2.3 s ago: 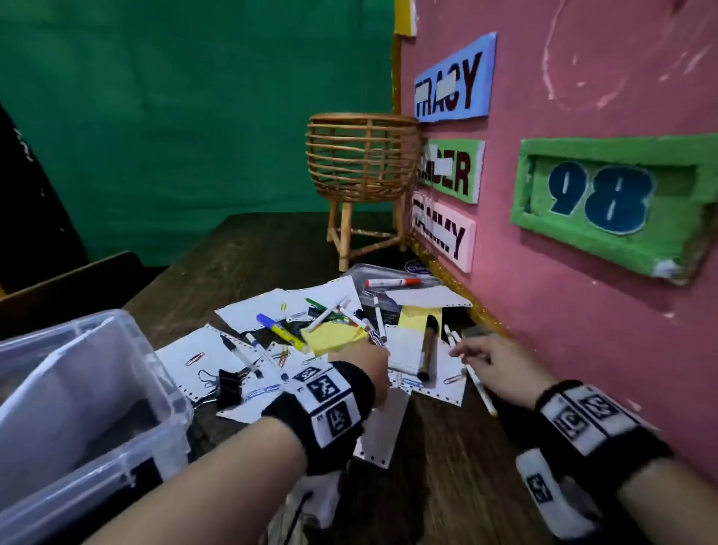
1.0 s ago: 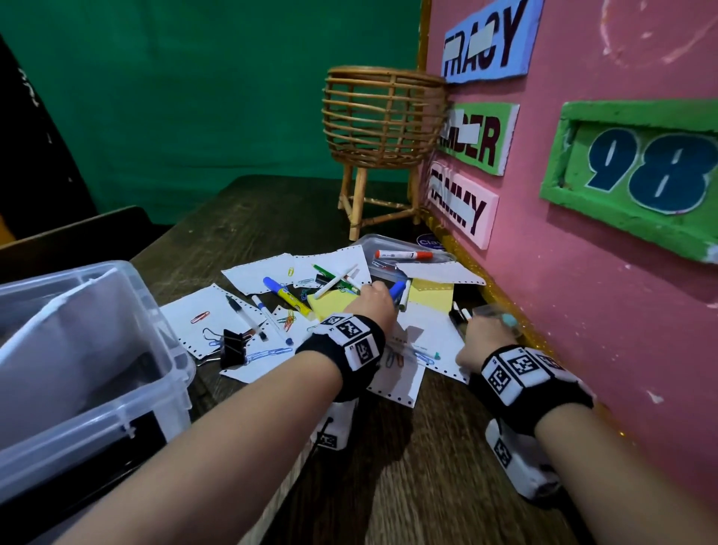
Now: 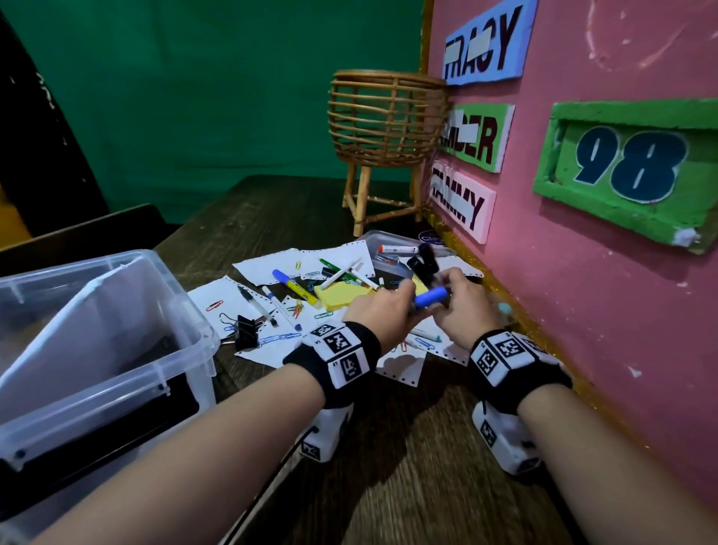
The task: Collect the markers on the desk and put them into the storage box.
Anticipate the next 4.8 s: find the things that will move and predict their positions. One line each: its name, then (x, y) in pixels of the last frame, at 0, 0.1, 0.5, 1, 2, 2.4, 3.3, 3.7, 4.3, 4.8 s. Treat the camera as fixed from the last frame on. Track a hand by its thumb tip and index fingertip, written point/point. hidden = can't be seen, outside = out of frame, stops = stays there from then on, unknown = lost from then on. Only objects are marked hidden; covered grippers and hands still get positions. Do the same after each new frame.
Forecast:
blue-capped grey marker: (426, 299) (415, 278) (399, 269) (415, 271) (429, 262) (429, 264) (424, 269) (426, 264) (443, 290) (431, 285)
black-capped gold marker: (424, 273) (437, 276) (426, 277) (420, 289) (417, 277) (418, 280) (415, 285) (418, 279) (460, 277) (447, 279)
yellow marker with blue cap: (296, 288) (296, 288) (296, 288) (296, 288) (333, 218) (410, 229) (406, 255) (416, 229) (354, 246) (409, 260)
white marker with red cap: (398, 249) (398, 249) (398, 249) (398, 249) (398, 249) (398, 249) (398, 239) (405, 239) (453, 242) (434, 255)
left hand: (430, 301)/(408, 291) (426, 280)/(402, 280) (403, 265)/(395, 268) (401, 258)/(395, 281) (322, 232)/(314, 232) (389, 244)/(387, 237) (408, 265)/(393, 260) (391, 237)/(392, 235) (375, 277)/(385, 275) (420, 290)/(421, 280)
right hand: (436, 304)/(437, 286) (433, 291)/(442, 285) (404, 288)/(409, 283) (412, 299)/(419, 288) (434, 290)/(440, 274) (435, 286)/(442, 274) (431, 296)/(437, 279) (432, 289)/(438, 276) (414, 266)/(423, 284) (401, 267)/(403, 274)

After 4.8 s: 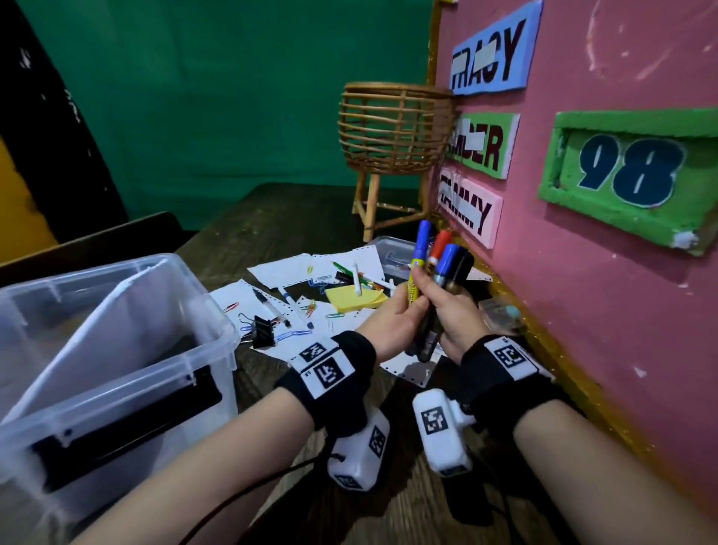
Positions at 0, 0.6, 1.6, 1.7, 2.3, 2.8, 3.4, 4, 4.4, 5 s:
blue-capped grey marker: (439, 287) (396, 272) hidden hidden hidden hidden hidden hidden hidden hidden
black-capped gold marker: (454, 281) (417, 259) hidden hidden hidden hidden hidden hidden hidden hidden
yellow marker with blue cap: (417, 262) (369, 249) hidden hidden hidden hidden hidden hidden (180, 380) (180, 380)
white marker with red cap: (436, 249) (389, 219) hidden hidden hidden hidden hidden hidden hidden hidden
thin white markers with orange bands: hidden hidden hidden hidden hidden hidden hidden (491, 338) (472, 313) (474, 312)
thin white marker with teal band: (413, 335) (413, 335) (413, 335) (413, 335) (413, 335) (413, 335) (413, 335) (413, 335) (421, 338) (407, 311)
left hand: (428, 292)/(429, 282) (408, 345)/(404, 337) unknown
right hand: (410, 269)/(412, 276) (356, 270)/(360, 273) unknown

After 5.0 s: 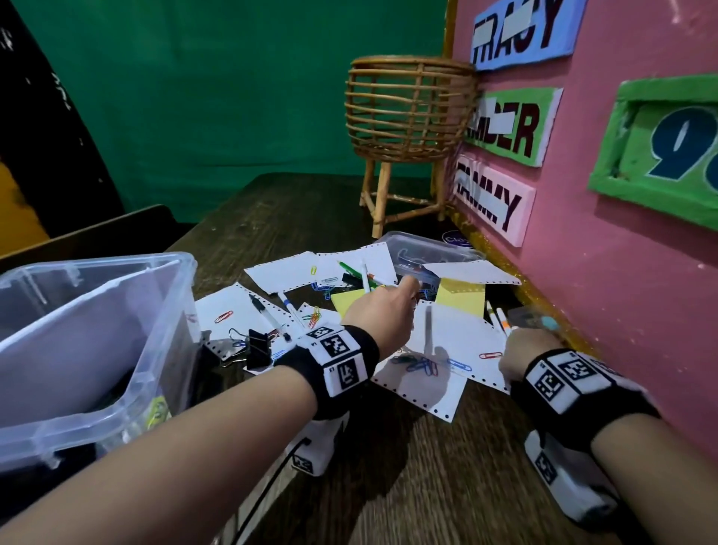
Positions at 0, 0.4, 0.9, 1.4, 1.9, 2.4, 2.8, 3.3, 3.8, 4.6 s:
thin white markers with orange bands: (499, 320) (489, 301) (480, 317) (484, 320) (487, 246) (468, 257) (461, 274) (456, 272) (476, 275) (479, 267)
thin white marker with teal band: (427, 326) (422, 325) (429, 363) (434, 366) (451, 297) (434, 301) (443, 290) (458, 301) (482, 266) hidden
thin white marker with green band: (409, 310) (409, 313) (418, 300) (425, 290) (464, 270) (470, 300) (465, 315) (468, 307) (499, 267) hidden
left hand: (408, 299)/(411, 287) (415, 269)/(412, 268) (412, 302)/(403, 294) (410, 312)/(399, 313) (458, 296)/(446, 290) (452, 264)/(434, 290) (458, 253)/(435, 256) (441, 252)/(439, 260) (373, 302)/(367, 274) (401, 307)/(400, 306)
right hand: (511, 367)/(514, 367) (511, 330)/(513, 330) (511, 336)/(508, 333) (504, 355)/(514, 353) (472, 260)/(477, 263) (458, 280)/(464, 288) (444, 284)/(444, 303) (445, 310)/(447, 308) (479, 294)/(489, 303) (472, 282)/(486, 298)

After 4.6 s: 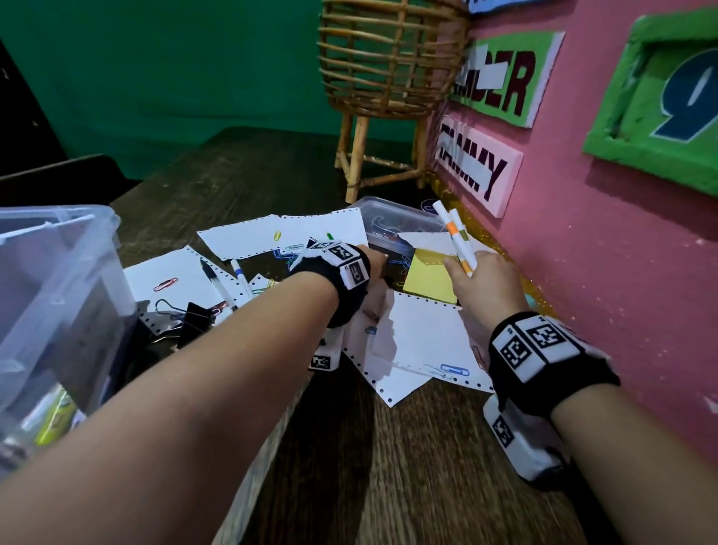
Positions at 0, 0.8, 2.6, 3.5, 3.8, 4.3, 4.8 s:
thin white markers with orange bands: (457, 238) (459, 228) (398, 250) (412, 242) (474, 214) (396, 233) (420, 223)
thin white marker with teal band: hidden (445, 232) (406, 248) hidden hidden (385, 237) (395, 246)
thin white marker with light blue tip: hidden (427, 223) (402, 259) (413, 256) (445, 256) hidden hidden
thin white marker with dark blue band: (241, 278) (241, 278) (212, 227) (320, 250) (396, 267) (377, 261) (354, 255)
black and clear pen: (218, 284) (218, 284) hidden (367, 240) (397, 258) (350, 261) (355, 237)
green pencil: (306, 243) (306, 243) (306, 243) (367, 200) hidden hidden hidden
left hand: (371, 279)/(371, 277) (412, 267)/(421, 252) (258, 255)/(228, 236) (373, 243)/(357, 257) (414, 268)/(410, 296) (364, 331)/(379, 332) (367, 396)/(383, 395)
right hand: (448, 253)/(462, 271) (430, 232)/(424, 266) (418, 275)/(426, 264) (389, 261)/(412, 273) (405, 226)/(410, 247) (314, 262)/(344, 266) (312, 257)/(330, 252)

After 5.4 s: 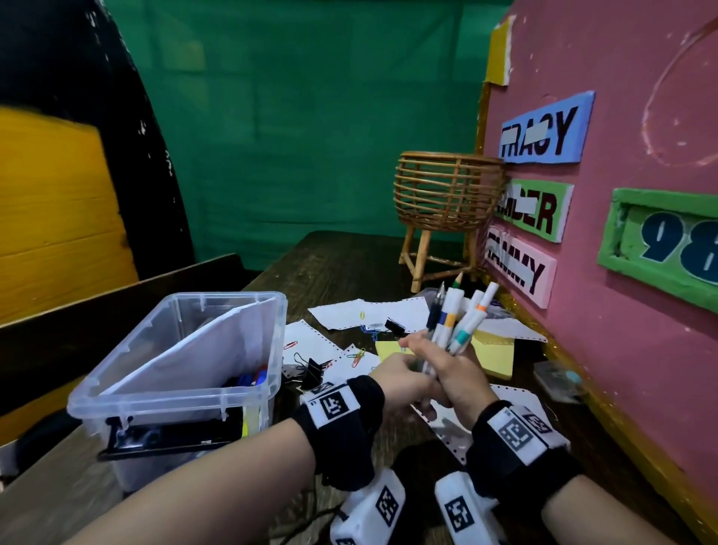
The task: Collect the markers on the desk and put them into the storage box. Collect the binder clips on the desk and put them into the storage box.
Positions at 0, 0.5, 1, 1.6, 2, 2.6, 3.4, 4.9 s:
thin white markers with orange bands: (473, 315) (471, 288) hidden hidden hidden hidden hidden hidden
thin white marker with dark blue band: (447, 317) (445, 285) hidden hidden hidden hidden hidden hidden
black and clear pen: (434, 311) (426, 281) hidden hidden hidden hidden hidden hidden
green pencil: (455, 285) (442, 249) hidden hidden hidden hidden hidden hidden
large black binder clip: (312, 374) (312, 374) (312, 374) (312, 374) (312, 374) (354, 370) (419, 365) hidden
left hand: (442, 403)/(450, 391) (428, 373)/(438, 337) unknown
right hand: (406, 341)/(404, 341) (379, 316)/(368, 319) unknown

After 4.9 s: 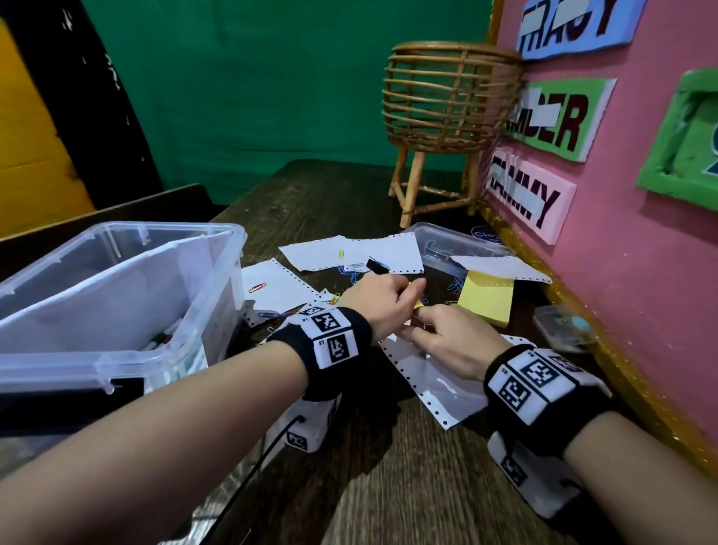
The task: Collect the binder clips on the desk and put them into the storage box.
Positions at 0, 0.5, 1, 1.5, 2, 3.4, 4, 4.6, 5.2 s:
large black binder clip: hidden hidden hidden hidden hidden hidden (449, 368) (415, 366) (433, 344)
black binder clip: (377, 266) (382, 267) (389, 269) (396, 270) (424, 302) hidden (397, 301) (402, 316) (407, 333)
left hand: (424, 275)/(403, 309) (436, 248)/(399, 283) (375, 291)/(372, 272) (382, 266)/(398, 261) (412, 309)/(428, 304) (402, 339)/(419, 319) (409, 300)/(401, 294) (384, 346)/(382, 336) (415, 298)/(407, 307)
right hand: (394, 324)/(413, 341) (427, 291)/(426, 307) (427, 313)/(426, 313) (431, 294)/(442, 293) (406, 315)/(405, 290) (414, 318)/(407, 308) (424, 324)/(417, 295) (422, 333)/(405, 323) (435, 304)/(445, 311)

